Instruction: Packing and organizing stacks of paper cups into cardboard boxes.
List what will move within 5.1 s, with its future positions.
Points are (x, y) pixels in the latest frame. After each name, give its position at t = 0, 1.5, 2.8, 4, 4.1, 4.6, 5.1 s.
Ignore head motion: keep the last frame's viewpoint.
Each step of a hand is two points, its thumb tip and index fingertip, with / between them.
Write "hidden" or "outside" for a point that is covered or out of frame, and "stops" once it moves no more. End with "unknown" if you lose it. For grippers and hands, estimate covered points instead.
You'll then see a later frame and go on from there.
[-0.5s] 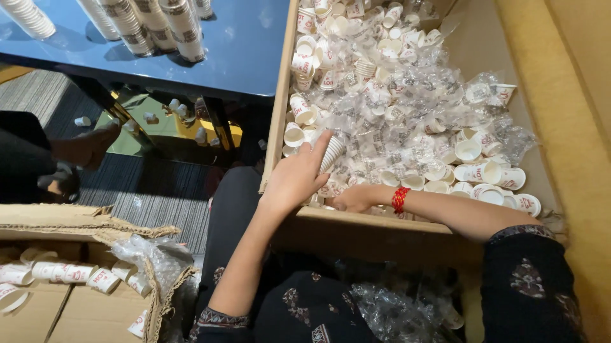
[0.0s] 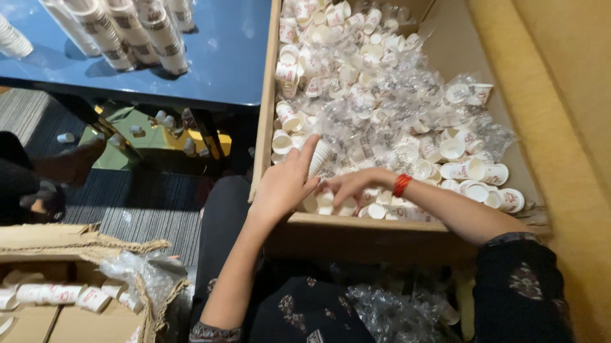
stack of white paper cups: (319, 158) (315, 146) (193, 56) stops
clear printed plastic sleeve: hidden hidden (339, 74) (266, 66) (221, 116) (204, 139) (198, 36)
left hand: (317, 181)/(312, 134) (274, 131)/(291, 102) (247, 73)/(224, 49) (225, 96)/(228, 89) (217, 98)/(219, 86) (214, 100)/(211, 90) (200, 49)/(199, 50)
right hand: (335, 208)/(316, 188) (343, 104)/(320, 114) (343, 64)/(343, 55) (319, 37)/(303, 55) (291, 46)/(268, 75) (244, 77)/(246, 85) (236, 33)/(237, 35)

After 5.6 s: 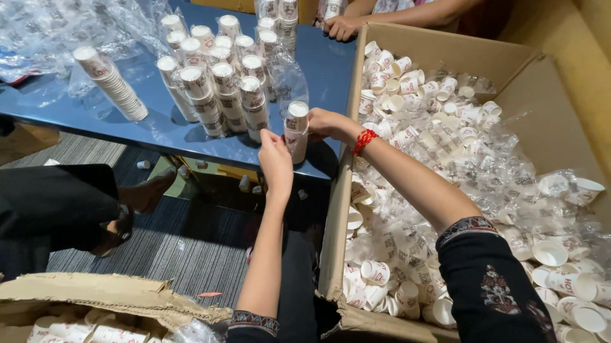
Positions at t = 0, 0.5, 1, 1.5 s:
stack of white paper cups: (296, 131) (281, 149) (466, 212) (446, 231)
clear printed plastic sleeve: (292, 103) (279, 142) (445, 190) (419, 215)
left hand: (278, 136)/(276, 139) (276, 151)/(269, 140) (400, 152)/(405, 135) (426, 170)/(413, 154)
right hand: (296, 131)/(300, 136) (283, 144)/(284, 139) (431, 150)/(407, 153) (451, 176)/(441, 183)

